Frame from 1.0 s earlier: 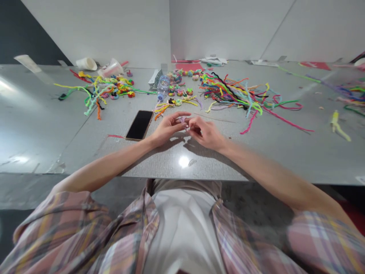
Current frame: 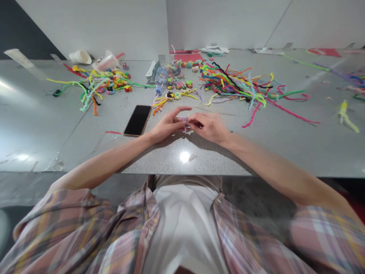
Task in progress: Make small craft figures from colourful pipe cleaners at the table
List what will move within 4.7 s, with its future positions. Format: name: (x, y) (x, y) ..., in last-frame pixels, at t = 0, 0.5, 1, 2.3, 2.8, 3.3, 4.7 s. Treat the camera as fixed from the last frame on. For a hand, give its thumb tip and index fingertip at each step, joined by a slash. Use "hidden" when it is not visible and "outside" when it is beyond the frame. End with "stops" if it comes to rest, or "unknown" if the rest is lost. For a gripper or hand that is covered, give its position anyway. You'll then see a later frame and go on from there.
lilac pipe cleaner: (186, 123) (186, 122) (187, 120) (189, 120) (192, 124) (192, 120) (196, 121)
left hand: (189, 123)/(191, 109) (191, 126)/(193, 112) (189, 126)/(195, 107) (188, 129)/(197, 110) (187, 133)/(195, 106) (188, 132)/(196, 106) (188, 136)/(193, 101)
right hand: (190, 124)/(188, 125) (191, 124)/(191, 126) (194, 117)/(196, 119) (197, 117)/(198, 120) (194, 111)/(197, 114) (194, 116)/(200, 122) (189, 123)/(188, 124)

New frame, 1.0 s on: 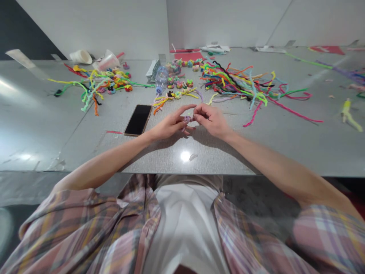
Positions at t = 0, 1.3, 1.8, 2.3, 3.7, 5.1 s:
lilac pipe cleaner: (188, 119) (190, 119) (193, 124) (192, 120) (197, 121) (187, 121)
left hand: (190, 125)/(196, 106) (188, 129)/(198, 109) (188, 133)/(195, 106) (189, 132)/(197, 105) (189, 136)/(194, 101) (184, 121)/(187, 113)
right hand: (194, 116)/(196, 119) (198, 116)/(199, 119) (195, 111)/(198, 114) (194, 116)/(200, 122) (190, 123)/(189, 123) (190, 122)/(191, 123)

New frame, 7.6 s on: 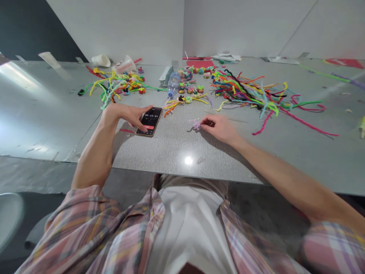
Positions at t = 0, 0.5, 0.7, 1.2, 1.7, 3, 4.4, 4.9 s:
lilac pipe cleaner: (196, 126) (197, 126) (196, 126) (196, 125) (196, 124) (199, 115) (195, 119) (196, 119)
left hand: (146, 131)/(153, 106) (161, 107)/(155, 104) (163, 109)/(155, 103) (196, 133)/(198, 123) (193, 125)/(184, 130) (163, 116)/(156, 105) (162, 116)/(152, 107) (158, 120)/(151, 109)
right hand: (199, 125)/(201, 128) (199, 126)/(201, 128) (199, 125)/(201, 128) (200, 125)/(201, 126) (201, 121)/(204, 123) (216, 111)/(219, 114) (212, 119)/(213, 120) (213, 119)/(213, 120)

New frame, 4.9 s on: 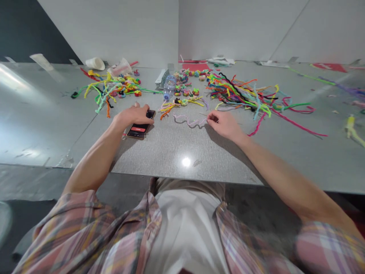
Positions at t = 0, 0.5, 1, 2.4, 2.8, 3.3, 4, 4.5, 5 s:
lilac pipe cleaner: (192, 122) (187, 125) (190, 131) (191, 111) (189, 124) (190, 132) (191, 132) (190, 127) (190, 126)
left hand: (154, 123)/(147, 112) (161, 116)/(161, 102) (192, 133)/(184, 139) (181, 125)/(178, 130) (180, 130)/(180, 133) (182, 132)/(181, 134) (189, 133)/(185, 136) (186, 128)/(182, 133) (185, 125)/(182, 130)
right hand: (208, 121)/(209, 122) (203, 125)/(204, 127) (196, 129)/(194, 133) (215, 113)/(216, 116) (205, 117)/(201, 114) (198, 121)/(210, 131) (188, 135)/(191, 135) (197, 127)/(196, 129) (199, 124)/(197, 128)

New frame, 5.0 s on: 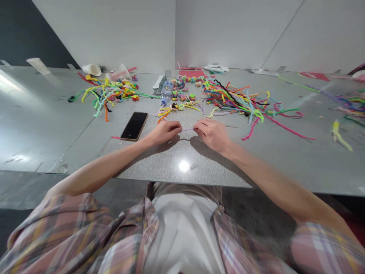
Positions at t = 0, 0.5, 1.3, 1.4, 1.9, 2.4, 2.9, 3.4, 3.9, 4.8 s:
lilac pipe cleaner: (187, 130) (185, 130) (185, 132) (185, 132) (192, 122) (185, 125) (184, 131) (180, 121) (176, 120) (192, 111)
left hand: (182, 130)/(179, 135) (181, 129)/(176, 132) (183, 126)/(180, 125) (184, 127)/(182, 127) (186, 122)/(187, 127) (186, 120)/(186, 123) (182, 117)/(184, 123) (161, 97)/(161, 104) (152, 92)/(153, 100) (163, 108)/(157, 106)
right hand: (195, 129)/(194, 132) (193, 131)/(193, 135) (189, 136)/(188, 139) (189, 136)/(188, 139) (199, 126)/(196, 130) (190, 134)/(184, 132) (191, 133)/(190, 135) (197, 125)/(193, 126) (200, 132)/(196, 135) (224, 115)/(220, 115)

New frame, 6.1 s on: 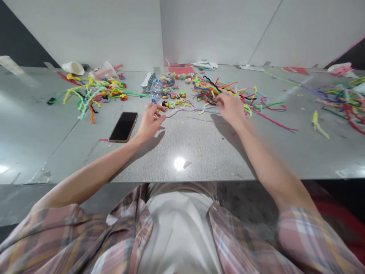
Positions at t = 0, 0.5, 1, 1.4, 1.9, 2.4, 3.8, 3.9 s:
hot pink pipe cleaner: (247, 114) (247, 114) (251, 114) (254, 114) (303, 83) (196, 126) (192, 130) (194, 126)
left hand: (164, 117)/(165, 113) (165, 118)/(167, 115) (165, 119)/(168, 116) (166, 119)/(168, 116) (167, 120)/(169, 118) (179, 123)/(185, 119) (172, 115)/(174, 118) (173, 120)/(172, 122)

